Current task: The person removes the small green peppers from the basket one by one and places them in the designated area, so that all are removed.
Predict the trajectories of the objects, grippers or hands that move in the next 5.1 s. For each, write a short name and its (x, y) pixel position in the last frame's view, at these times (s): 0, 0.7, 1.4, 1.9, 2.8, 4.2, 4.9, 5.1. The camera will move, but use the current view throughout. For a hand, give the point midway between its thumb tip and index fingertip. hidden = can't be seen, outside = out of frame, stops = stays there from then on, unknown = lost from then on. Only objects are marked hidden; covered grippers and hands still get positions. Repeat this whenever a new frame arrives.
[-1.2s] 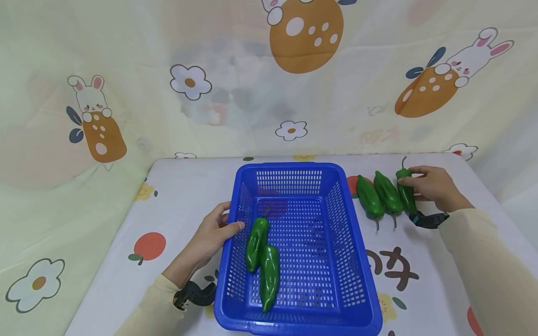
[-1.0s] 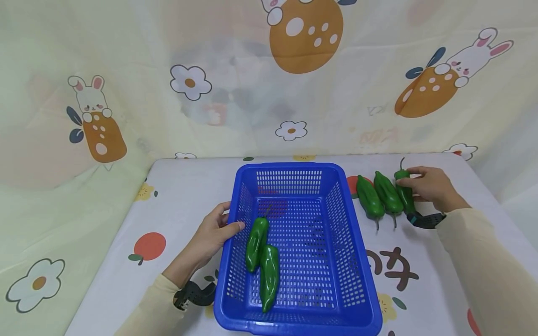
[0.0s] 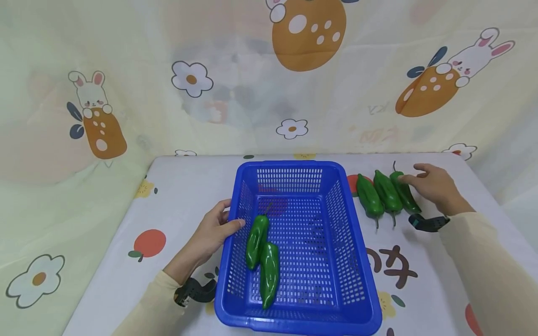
right hand: (414, 170) (397, 163) (345, 167) (304, 192) (279, 226) (276, 253) (274, 250) (274, 247)

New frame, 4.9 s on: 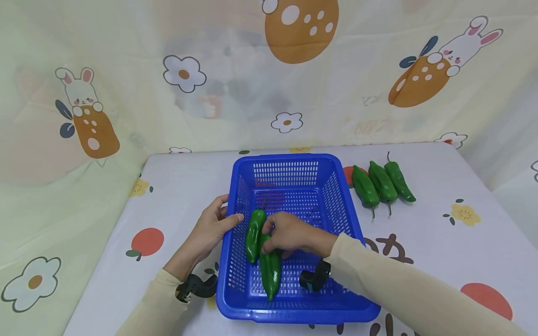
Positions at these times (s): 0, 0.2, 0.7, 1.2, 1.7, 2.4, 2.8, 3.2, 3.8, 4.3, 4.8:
small green pepper: (270, 266) (272, 265) (280, 254) (293, 237) (310, 227) (342, 217) (363, 214) (377, 219) (382, 233) (384, 241) (384, 245)
right hand: (272, 243) (273, 241) (281, 229) (296, 211) (314, 199) (348, 187) (367, 184) (380, 187) (383, 203) (384, 212) (384, 217)

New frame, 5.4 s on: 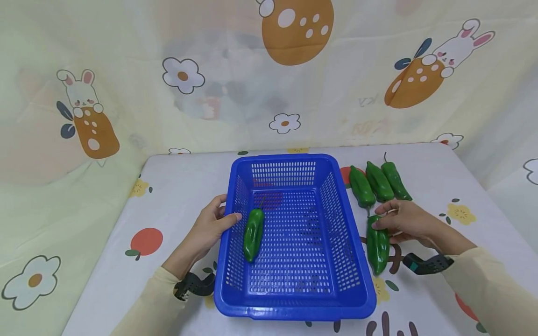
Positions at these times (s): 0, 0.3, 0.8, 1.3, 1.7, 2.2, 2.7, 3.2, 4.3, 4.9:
small green pepper: (377, 245) (376, 244) (377, 244) (376, 230) stops
right hand: (379, 218) (379, 217) (383, 216) (382, 199) (359, 185) (312, 184) (283, 194) (273, 203) (260, 219) (256, 220)

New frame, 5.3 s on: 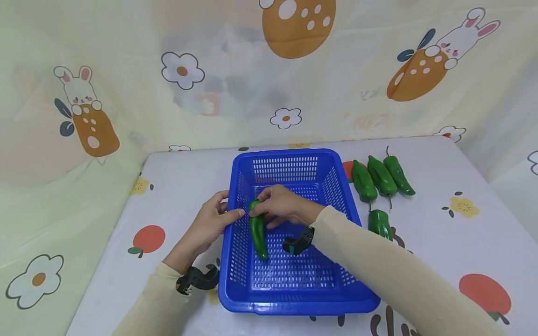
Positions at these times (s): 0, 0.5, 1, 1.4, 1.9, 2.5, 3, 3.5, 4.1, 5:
small green pepper: (257, 230) (273, 223) (289, 219) (303, 217) (319, 213) (343, 211) (369, 212) (388, 218) (403, 226) (400, 233)
right hand: (263, 209) (278, 200) (293, 195) (306, 191) (322, 186) (346, 185) (371, 185) (389, 192) (402, 202) (402, 211)

